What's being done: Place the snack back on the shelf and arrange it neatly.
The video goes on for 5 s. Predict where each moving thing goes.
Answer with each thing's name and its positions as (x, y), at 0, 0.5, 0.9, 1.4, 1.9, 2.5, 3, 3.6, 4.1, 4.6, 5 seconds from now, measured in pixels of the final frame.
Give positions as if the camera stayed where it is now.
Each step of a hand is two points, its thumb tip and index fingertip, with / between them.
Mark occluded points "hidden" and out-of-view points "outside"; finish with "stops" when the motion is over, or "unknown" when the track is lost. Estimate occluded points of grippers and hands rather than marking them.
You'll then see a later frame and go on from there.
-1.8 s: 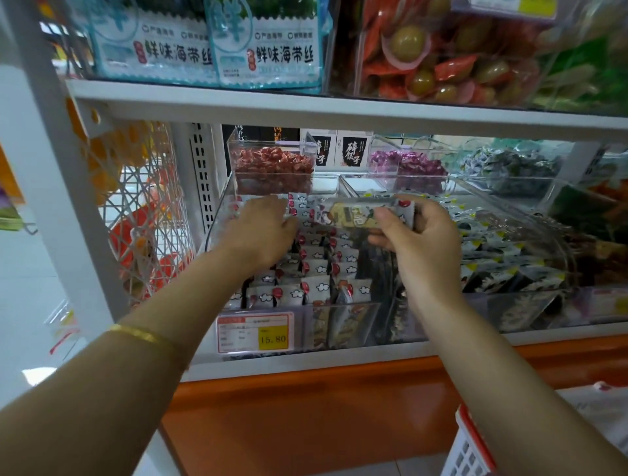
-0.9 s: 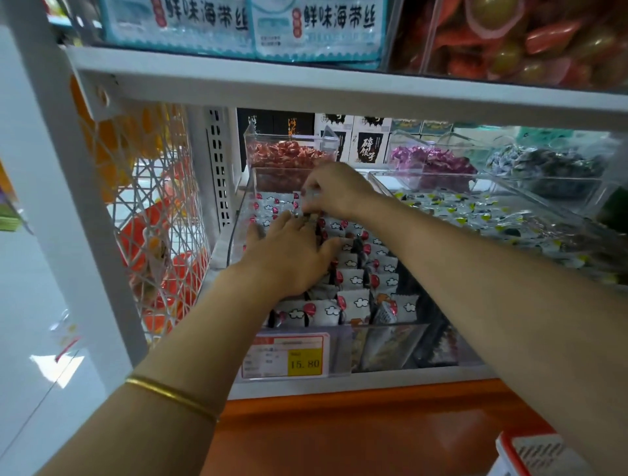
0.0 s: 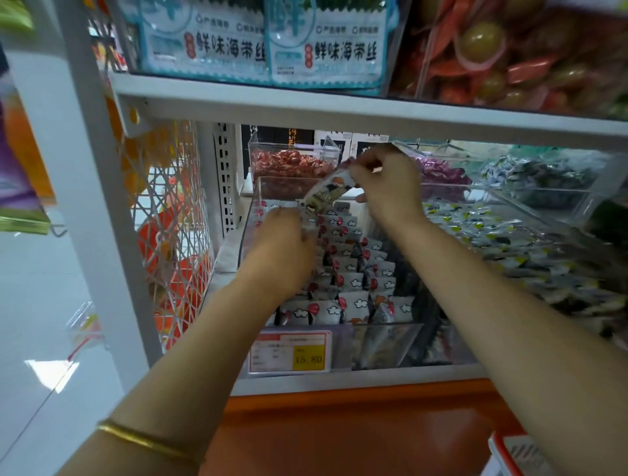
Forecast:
small cartoon snack packet: (329, 188) (369, 243) (373, 246) (366, 241) (376, 248) (380, 257) (390, 278) (363, 301) (377, 287) (374, 230) (361, 190)
left hand: (307, 224)/(304, 226) (320, 233)/(328, 256) (317, 227)/(326, 252) (302, 220)/(303, 239) (320, 237)/(320, 254) (338, 245)/(336, 234) (361, 257)/(366, 253) (360, 262)/(342, 306) (354, 278)/(370, 262) (325, 204)/(322, 211) (330, 214)/(315, 210)
right hand: (351, 164)/(352, 168) (420, 239)/(411, 237) (425, 254)/(422, 250) (421, 259)/(423, 244) (430, 249)/(424, 238) (415, 257)/(412, 234) (421, 250)/(419, 269) (400, 261)/(399, 274) (414, 265)/(404, 283) (393, 224)/(391, 214) (372, 173)/(385, 175)

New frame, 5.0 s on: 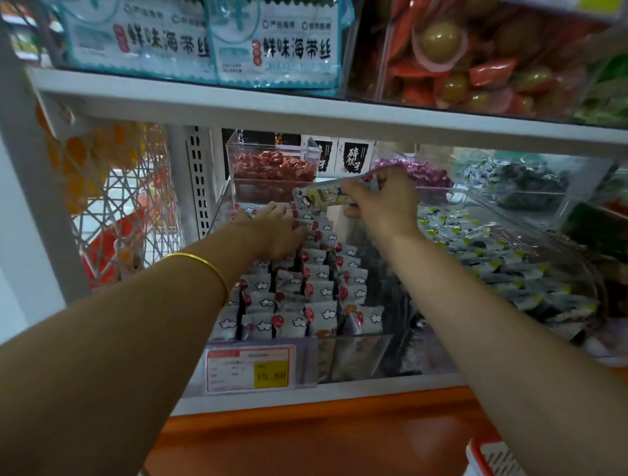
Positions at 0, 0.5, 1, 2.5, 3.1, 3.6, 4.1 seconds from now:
small cartoon snack packet: (334, 193) (289, 202) hidden hidden hidden hidden hidden
small cartoon snack packet: hidden hidden hidden (353, 248) (369, 266) (363, 273) (363, 291)
left hand: (304, 219)/(290, 214) (301, 237)/(285, 234) (295, 241)/(278, 223) (287, 224)/(295, 255) (308, 260)/(317, 264) (329, 264)/(340, 243) (341, 283)/(322, 289)
right hand: (343, 176)/(358, 179) (286, 188)/(297, 183) (290, 188)/(282, 189) (411, 257)/(398, 249) (424, 241)/(413, 249) (398, 256)/(393, 250) (389, 258)/(385, 275)

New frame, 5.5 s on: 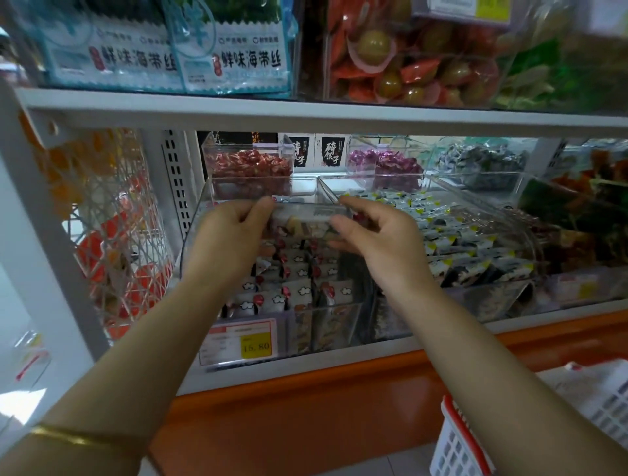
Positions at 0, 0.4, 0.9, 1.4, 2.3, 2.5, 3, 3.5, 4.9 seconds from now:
small cartoon snack packet: (310, 222) (278, 182) (263, 192) (272, 189) hidden hidden hidden hidden hidden
small cartoon snack packet: hidden hidden hidden hidden hidden hidden (297, 294) (348, 237) (339, 262)
left hand: (268, 194)/(279, 222) (282, 221)/(264, 214) (282, 227)/(261, 218) (286, 228)/(261, 223) (273, 226)/(260, 215) (274, 246)/(268, 228) (272, 270)/(270, 238) (297, 232)/(310, 253) (305, 250)/(314, 230)
right hand: (333, 218)/(338, 193) (283, 166)/(295, 165) (261, 168)/(270, 161) (271, 172)/(281, 170) (287, 174)/(274, 168) (313, 205)/(293, 198) (286, 282)/(290, 278) (391, 209)/(386, 220) (360, 236)/(351, 244)

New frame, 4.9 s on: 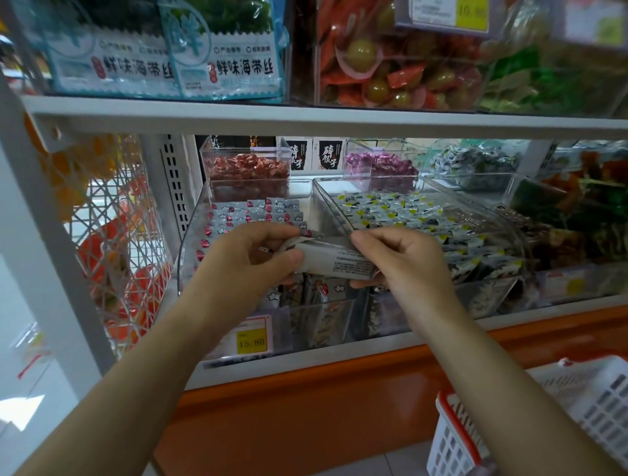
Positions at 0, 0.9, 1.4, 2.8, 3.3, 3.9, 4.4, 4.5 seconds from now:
small cartoon snack packet: (331, 259) (317, 279) (331, 276) (288, 271) hidden hidden hidden hidden
small cartoon snack packet: hidden hidden hidden hidden (290, 256) (321, 252) (289, 229) (288, 228)
left hand: (298, 247)/(306, 228) (293, 257)/(291, 279) (299, 265)/(303, 250) (263, 264)/(273, 259) (254, 245)/(265, 224) (284, 255)/(287, 266) (235, 219)/(251, 236) (234, 221)/(247, 244)
right hand: (351, 234)/(342, 241) (339, 245)/(332, 256) (360, 257)/(346, 268) (298, 257)/(277, 252) (280, 236)/(285, 238) (355, 210)/(349, 220) (330, 240)/(324, 225) (332, 239)/(329, 227)

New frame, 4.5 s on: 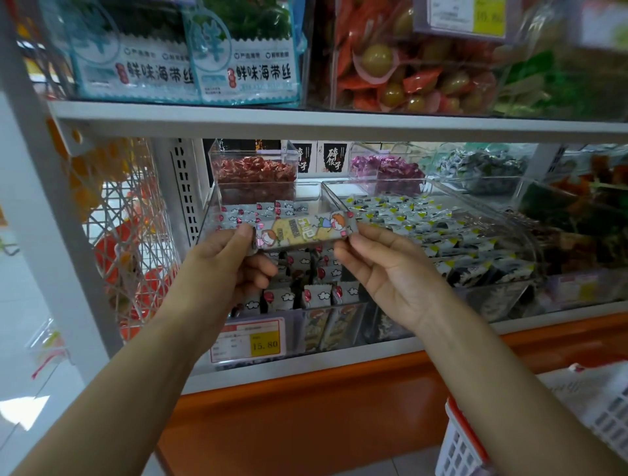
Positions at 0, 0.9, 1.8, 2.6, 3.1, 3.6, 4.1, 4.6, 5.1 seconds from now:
small cartoon snack packet: (302, 231) (315, 246) (304, 271) (325, 228) (322, 245) (298, 275) hidden hidden hidden
small cartoon snack packet: hidden hidden hidden hidden hidden hidden hidden (317, 226) (308, 238)
left hand: (249, 224)/(261, 247) (287, 237)/(289, 223) (286, 244)/(278, 267) (289, 233)/(278, 215) (299, 278)/(296, 276) (284, 279)/(278, 269) (274, 268)/(272, 254) (281, 247)/(274, 217) (263, 236)/(271, 243)
right hand: (345, 242)/(342, 230) (344, 238)/(336, 223) (331, 243)/(328, 249) (352, 229)/(351, 210) (315, 227)/(329, 211) (296, 264)/(290, 269) (290, 255)/(289, 246) (349, 193)/(351, 197) (350, 240)/(346, 221)

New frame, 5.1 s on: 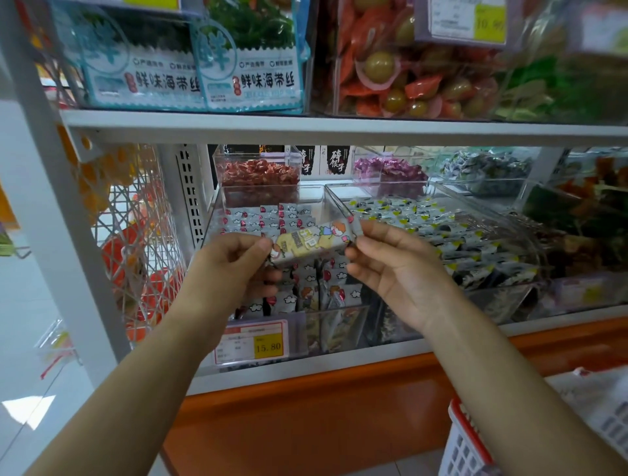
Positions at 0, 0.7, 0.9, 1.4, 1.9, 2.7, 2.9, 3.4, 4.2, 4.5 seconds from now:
small cartoon snack packet: (311, 241) (324, 234) (319, 236) (313, 247) (320, 248) (315, 273) (326, 264) (348, 222) (311, 252) (294, 269)
left hand: (267, 240)/(274, 246) (284, 257)/(289, 236) (290, 257)/(296, 248) (288, 242)/(293, 224) (294, 252)/(298, 219) (297, 252)/(288, 274) (308, 256)/(307, 263) (303, 241)/(292, 213) (309, 291)/(322, 277) (281, 272)/(288, 264)
right hand: (353, 244)/(348, 225) (369, 232)/(366, 213) (366, 233)/(360, 213) (347, 244)/(340, 229) (359, 239)/(347, 230) (342, 239)/(339, 248) (350, 234)/(344, 247) (371, 214)/(374, 204) (301, 253)/(304, 228) (299, 262)/(291, 268)

